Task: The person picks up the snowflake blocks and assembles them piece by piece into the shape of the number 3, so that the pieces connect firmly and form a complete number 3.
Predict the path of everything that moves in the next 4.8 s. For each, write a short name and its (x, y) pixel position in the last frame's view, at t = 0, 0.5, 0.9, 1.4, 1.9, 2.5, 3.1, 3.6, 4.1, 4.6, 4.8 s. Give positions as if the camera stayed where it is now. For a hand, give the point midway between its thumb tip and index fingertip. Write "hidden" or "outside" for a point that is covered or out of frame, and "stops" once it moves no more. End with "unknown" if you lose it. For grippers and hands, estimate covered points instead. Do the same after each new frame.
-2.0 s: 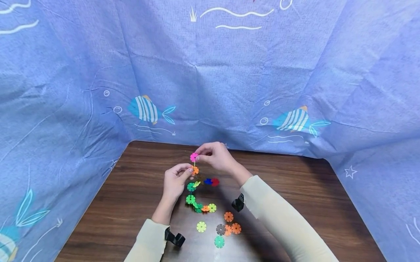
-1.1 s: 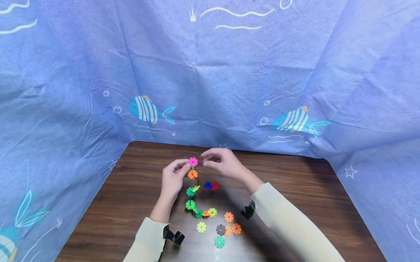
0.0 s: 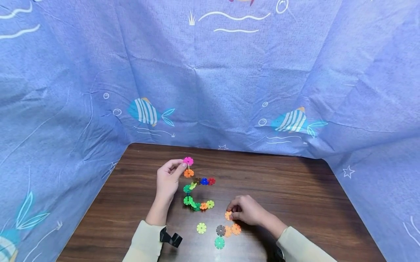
orange snowflake block: (229, 215) (231, 180) (201, 155) (197, 158) stops
orange snowflake block: (236, 229) (236, 229) (236, 229) (236, 229) (236, 229) (236, 229) (237, 228) (237, 225) (237, 191) (206, 152) (202, 152)
right hand: (229, 217) (229, 181) (200, 154) (194, 157) (194, 160) (222, 176) (237, 227) (236, 228) (239, 193) (207, 150) (202, 151)

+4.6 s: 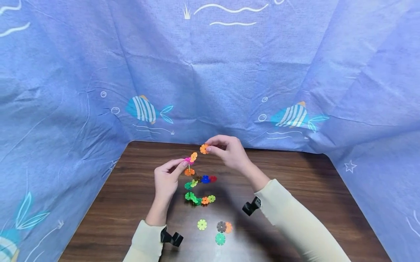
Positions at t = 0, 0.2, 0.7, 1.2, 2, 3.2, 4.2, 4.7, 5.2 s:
orange snowflake block: (194, 156) (194, 156) (193, 158) (194, 159) (189, 159) stops
orange snowflake block: (204, 149) (199, 149) (197, 152) (196, 154) (191, 155) (188, 154) (189, 153) stops
brown snowflake block: (221, 227) (221, 227) (221, 227) (221, 227) (221, 227) (221, 227) (208, 180) (200, 153) (199, 153)
right hand: (206, 148) (200, 149) (198, 151) (198, 153) (193, 155) (223, 226) (224, 172) (201, 153) (199, 154)

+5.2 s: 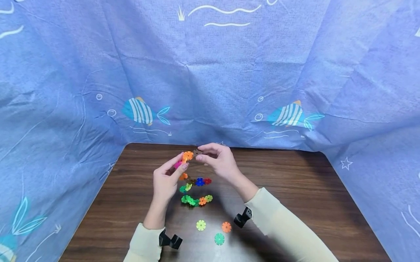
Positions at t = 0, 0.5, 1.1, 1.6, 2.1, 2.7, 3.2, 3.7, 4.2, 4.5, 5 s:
multicolored snowflake block assembly: (188, 186) (191, 191) (190, 193) (192, 195) (190, 192) (187, 190) (189, 188) (185, 188) (185, 193) (185, 192) (189, 193)
orange snowflake block: (226, 227) (226, 227) (226, 227) (226, 227) (226, 227) (226, 227) (227, 228) (229, 222) (209, 158) (200, 155) (199, 155)
right hand: (196, 154) (196, 157) (197, 159) (198, 161) (206, 163) (229, 214) (227, 228) (230, 223) (210, 160) (201, 155) (198, 156)

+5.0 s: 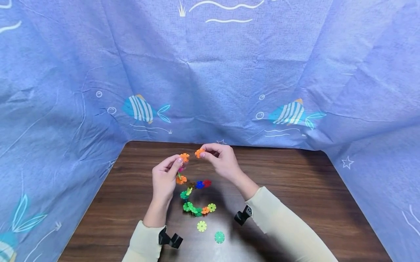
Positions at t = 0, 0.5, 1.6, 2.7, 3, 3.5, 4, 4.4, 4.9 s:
multicolored snowflake block assembly: (189, 191) (198, 197) (190, 192) (189, 191) (190, 192) (191, 192) (194, 194) (196, 196) (196, 199)
orange snowflake block: (185, 157) (187, 163) (176, 160) (178, 159) (179, 160) (179, 160) (181, 163) (184, 165) hidden
brown snowflake block: (192, 155) (193, 159) (183, 156) (184, 156) (184, 156) (184, 157) hidden hidden hidden
orange snowflake block: (199, 154) (199, 157) (190, 153) (190, 153) (191, 153) (190, 154) (192, 154) (195, 156) (195, 157)
mint green snowflake block: (219, 237) (219, 237) (220, 238) (201, 157) (201, 155) (200, 157) stops
right hand: (199, 154) (200, 156) (220, 241) (203, 157) (202, 154) (200, 157) stops

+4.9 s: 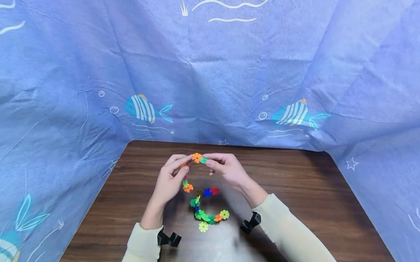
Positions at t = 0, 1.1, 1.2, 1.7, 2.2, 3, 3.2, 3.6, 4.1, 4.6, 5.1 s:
multicolored snowflake block assembly: (198, 199) (196, 191) (195, 191) (197, 192) (197, 191) (198, 192) (198, 192) (199, 193) (199, 196) (199, 195) (208, 191)
orange snowflake block: hidden (173, 163) (173, 164) (174, 165) (175, 165) (175, 164) (175, 164) (178, 166) (179, 169) (187, 161) (206, 154)
brown snowflake block: hidden hidden hidden hidden hidden hidden hidden hidden hidden (195, 157) (213, 152)
orange snowflake block: (197, 158) (185, 156) (185, 156) (186, 157) (187, 157) (187, 156) (188, 156) (190, 157) (193, 159) (201, 155) (221, 151)
mint green snowflake block: (203, 160) (194, 157) (194, 157) (195, 158) (196, 158) (196, 157) (196, 158) (198, 159) (202, 160) (209, 158) (227, 155)
yellow-green snowflake block: (203, 227) (203, 227) (203, 227) (208, 233) (212, 231) (207, 160) (206, 158) (205, 158) (208, 159) (215, 159) (232, 157)
left hand: (189, 162) (181, 159) (181, 159) (183, 160) (183, 160) (183, 159) (183, 160) (186, 161) (188, 163) (189, 161) (202, 165)
right hand: (203, 160) (209, 232) (208, 233) (209, 236) (211, 233) (208, 161) (207, 159) (205, 158) (206, 160) (216, 159) (232, 157)

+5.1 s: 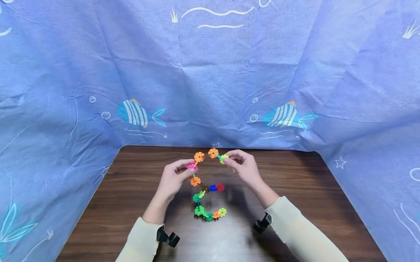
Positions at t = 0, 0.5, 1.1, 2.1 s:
multicolored snowflake block assembly: (201, 194) (213, 190) (221, 185) (233, 188)
orange snowflake block: (196, 162) (206, 157) hidden (232, 159)
orange snowflake block: (199, 156) (209, 152) hidden (228, 156)
brown snowflake block: (206, 154) (214, 151) hidden (223, 156)
yellow-green snowflake block: (224, 159) (225, 157) hidden (210, 164)
left hand: (194, 167) (206, 162) (213, 163) (214, 185)
right hand: (225, 159) (219, 173) (221, 170) (237, 174)

